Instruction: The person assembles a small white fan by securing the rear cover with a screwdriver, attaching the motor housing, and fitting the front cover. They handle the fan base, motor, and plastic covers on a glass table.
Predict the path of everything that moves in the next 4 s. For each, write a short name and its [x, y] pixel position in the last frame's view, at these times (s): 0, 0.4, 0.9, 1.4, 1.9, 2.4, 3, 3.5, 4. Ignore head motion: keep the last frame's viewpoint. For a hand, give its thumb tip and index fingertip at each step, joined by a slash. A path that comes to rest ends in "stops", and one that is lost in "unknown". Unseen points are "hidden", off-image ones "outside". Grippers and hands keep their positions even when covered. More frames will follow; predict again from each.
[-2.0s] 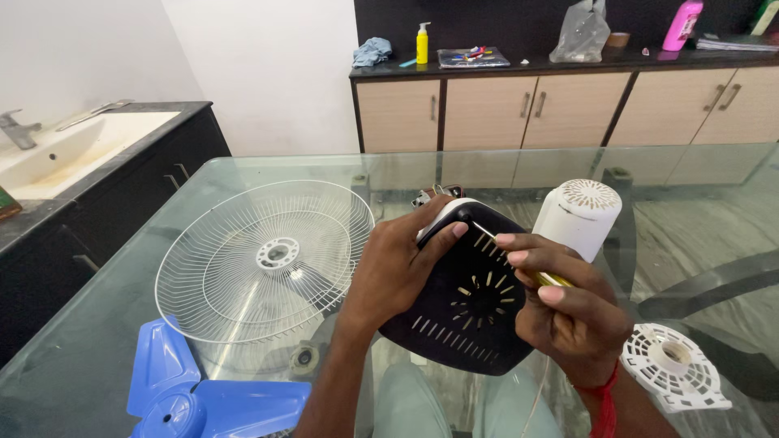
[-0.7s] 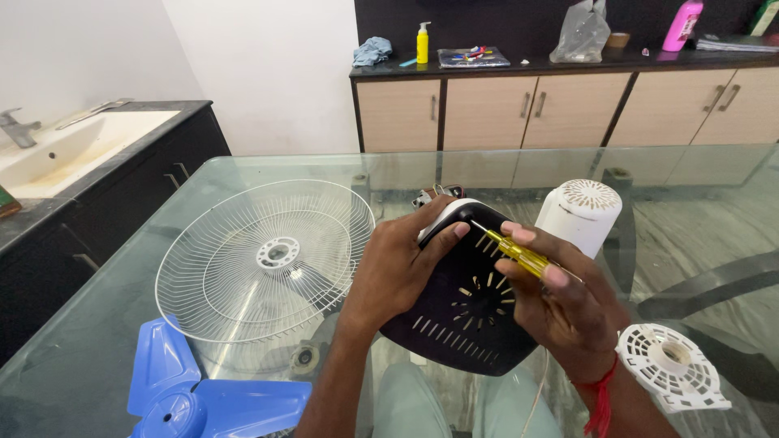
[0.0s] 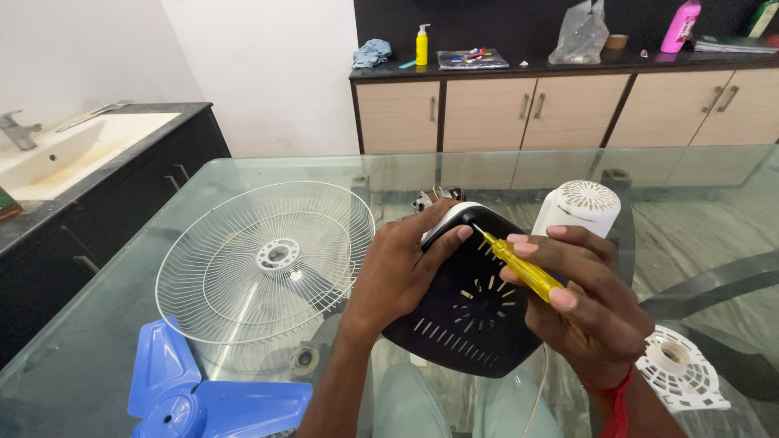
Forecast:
right hand: [517, 281]/[555, 286] [516, 270]/[561, 255] [515, 283]/[560, 278] [516, 290]/[560, 276] [520, 281]/[560, 268] [515, 280]/[553, 272] [511, 277]/[532, 254] [510, 289]/[545, 270] [515, 283]/[573, 276]

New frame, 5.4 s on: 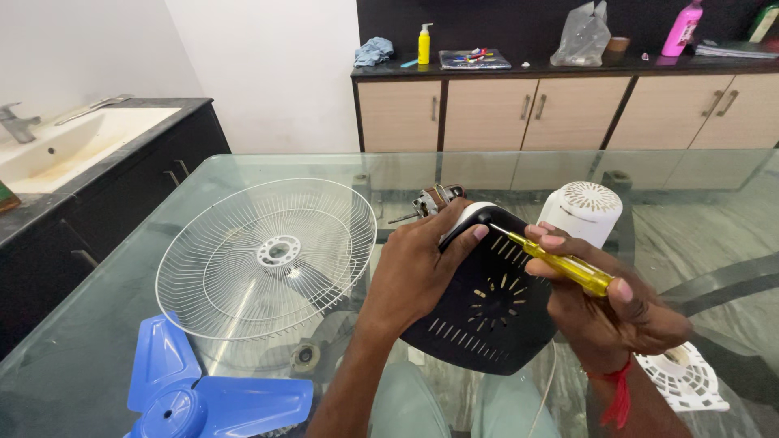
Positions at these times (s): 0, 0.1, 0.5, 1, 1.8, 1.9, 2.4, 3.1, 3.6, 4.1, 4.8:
fan body with black base and motor: [484, 292] [487, 292] [486, 293] [495, 293] [510, 306] [509, 306] [510, 306] [511, 307] [494, 285] [484, 277] [483, 277]
yellow screwdriver: [554, 259] [557, 259] [536, 249] [536, 244] [569, 266] [566, 269] [573, 271] [573, 271] [544, 257] [509, 241] [529, 251]
left hand: [483, 227]/[476, 206] [482, 226]/[473, 201] [483, 226]/[475, 209] [488, 229]/[476, 210] [515, 246]/[496, 221] [511, 245]/[492, 218] [515, 249]/[496, 224] [519, 249]/[497, 222] [500, 237]/[481, 209] [485, 231]/[470, 202] [485, 232]/[469, 204]
right hand: [624, 276]/[549, 256] [626, 279]/[559, 243] [536, 281]/[553, 264] [555, 276]/[562, 255] [560, 282]/[572, 260] [545, 280]/[567, 250] [548, 272]/[570, 260] [550, 275]/[567, 258] [528, 262]/[532, 244] [513, 251]/[516, 247] [505, 247]/[517, 226]

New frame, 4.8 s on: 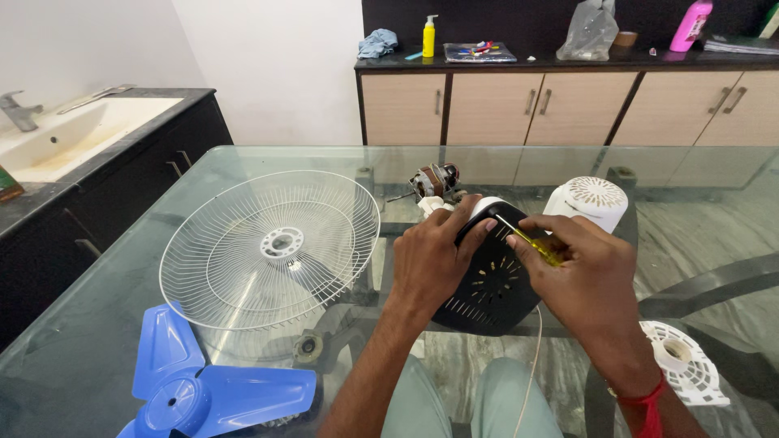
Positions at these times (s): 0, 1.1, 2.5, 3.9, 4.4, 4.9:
yellow screwdriver: [537, 245] [546, 249] [541, 247] [536, 248] [541, 249] [556, 245]
left hand: [492, 225]/[476, 196] [491, 224]/[476, 196] [494, 226]/[477, 197] [489, 228]/[479, 195] [488, 232]/[476, 195] [498, 247]/[473, 198]
right hand: [513, 240]/[525, 219] [515, 236]/[521, 224] [520, 245]/[524, 230] [519, 244]/[523, 232] [519, 237]/[522, 228] [538, 253]/[541, 229]

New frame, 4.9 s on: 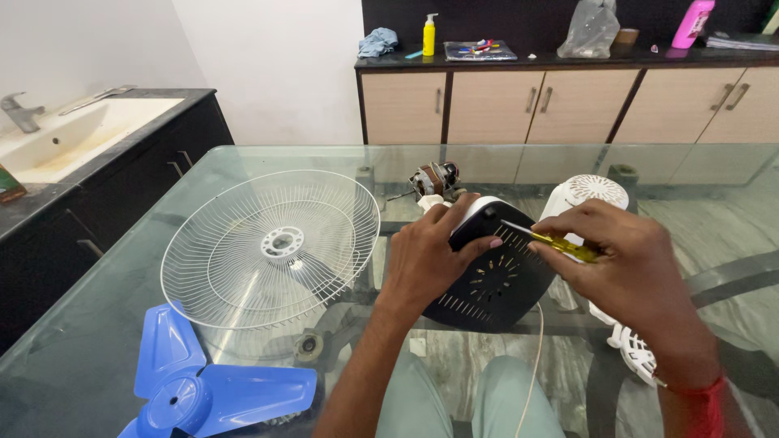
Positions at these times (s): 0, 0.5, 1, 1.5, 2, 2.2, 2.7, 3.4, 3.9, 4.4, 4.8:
fan body with black base and motor: [488, 268] [475, 265] [461, 254] [457, 255] [458, 253] [459, 255] [458, 254] [431, 263] [434, 269] [409, 266] [409, 266]
yellow screwdriver: hidden [619, 261] [605, 311] [585, 319] [578, 323] stops
small black rubber foot: hidden [570, 279] [570, 279] [570, 279] [568, 265] [567, 259] [576, 255] [569, 240] [562, 224] [518, 239] [521, 240]
small metal screw: hidden hidden hidden hidden hidden hidden hidden hidden [555, 210] [534, 216] [516, 220]
left hand: [499, 245]/[474, 197] [470, 244]/[449, 191] [455, 225]/[417, 191] [444, 234]/[420, 197] [444, 234]/[422, 195] [446, 238]/[422, 192] [445, 236]/[420, 192] [419, 242]/[393, 204] [451, 215]/[420, 178] [521, 250]/[513, 227] [517, 250]/[521, 232]
right hand: [539, 251]/[542, 227] [594, 271]/[601, 258] [577, 321]/[580, 310] [567, 299]/[589, 302] [573, 282]/[573, 274] [566, 257]/[560, 256] [577, 251]/[570, 249] [563, 283]/[565, 280] [570, 215]/[559, 217] [531, 229]/[520, 231] [531, 229]/[520, 232]

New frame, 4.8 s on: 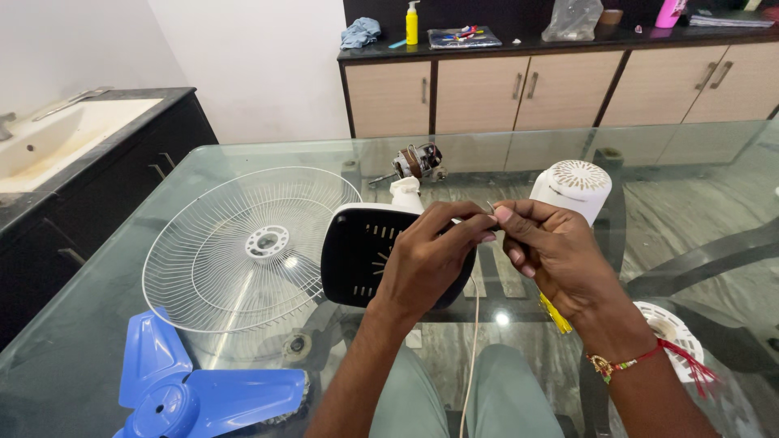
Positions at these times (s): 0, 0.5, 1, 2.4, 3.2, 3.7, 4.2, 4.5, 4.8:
small black rubber foot: [493, 224] [481, 214] [469, 204] [487, 216] [487, 217] [493, 222] [496, 224] [495, 221] [493, 216]
small metal screw: [491, 204] [495, 202] [515, 210] [503, 222] [500, 223] [500, 232] [497, 224] [495, 220] [494, 216]
left hand: [490, 234]/[492, 216] [488, 222]/[479, 210] [458, 204]/[469, 188] [478, 223]/[484, 199] [476, 216]/[494, 201] [481, 219]/[494, 219] [485, 224]/[495, 220] [487, 221]/[496, 212] [489, 226]/[494, 204]
right hand: [505, 212]/[495, 216] [512, 207]/[499, 214] [528, 217]/[523, 206] [516, 232]/[519, 218] [512, 235]/[514, 220] [507, 236]/[511, 224] [509, 228]/[515, 228] [503, 227]/[506, 215] [510, 214]/[504, 206]

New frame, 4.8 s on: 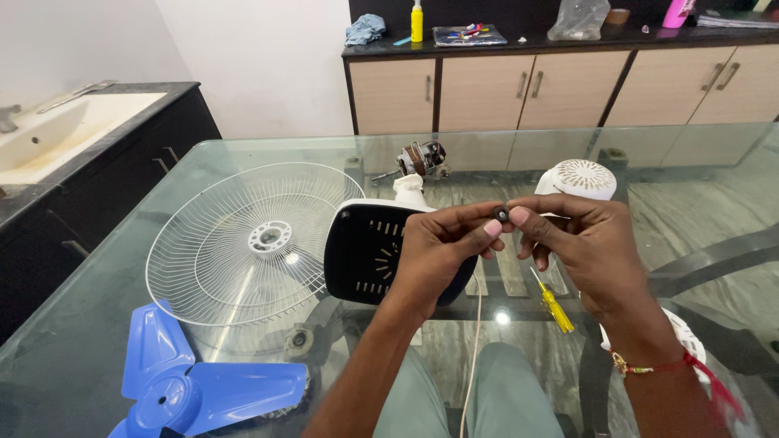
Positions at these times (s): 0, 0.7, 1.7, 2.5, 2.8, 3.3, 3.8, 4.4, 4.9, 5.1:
fan body with black base and motor: [389, 253] [389, 253] [389, 253] [404, 252] [423, 241] [461, 235] [465, 234] [445, 174] [434, 155] [433, 153]
small black rubber foot: [502, 215] [511, 217] [506, 232] [535, 212] [507, 217] [528, 204] [537, 203] [515, 206] [471, 248] [472, 252]
small metal screw: [502, 215] [501, 219] [498, 227] [324, 238] [346, 219] hidden hidden hidden hidden hidden
left hand: [497, 225]/[502, 203] [495, 223]/[502, 212] [494, 225]/[494, 217] [341, 265]/[333, 238] [364, 237]/[352, 213] [432, 239]/[408, 178] [443, 284]/[441, 240] [426, 211]/[421, 207] [411, 192]/[407, 193] [410, 190]/[406, 190]
right hand: [518, 214]/[512, 206] [528, 214]/[520, 209] [509, 240]/[509, 221] [531, 214]/[529, 204] [512, 220]/[507, 208] [527, 210]/[525, 195] [535, 208]/[532, 196] [514, 215]/[509, 197] [475, 254]/[466, 238] [474, 259]/[466, 240]

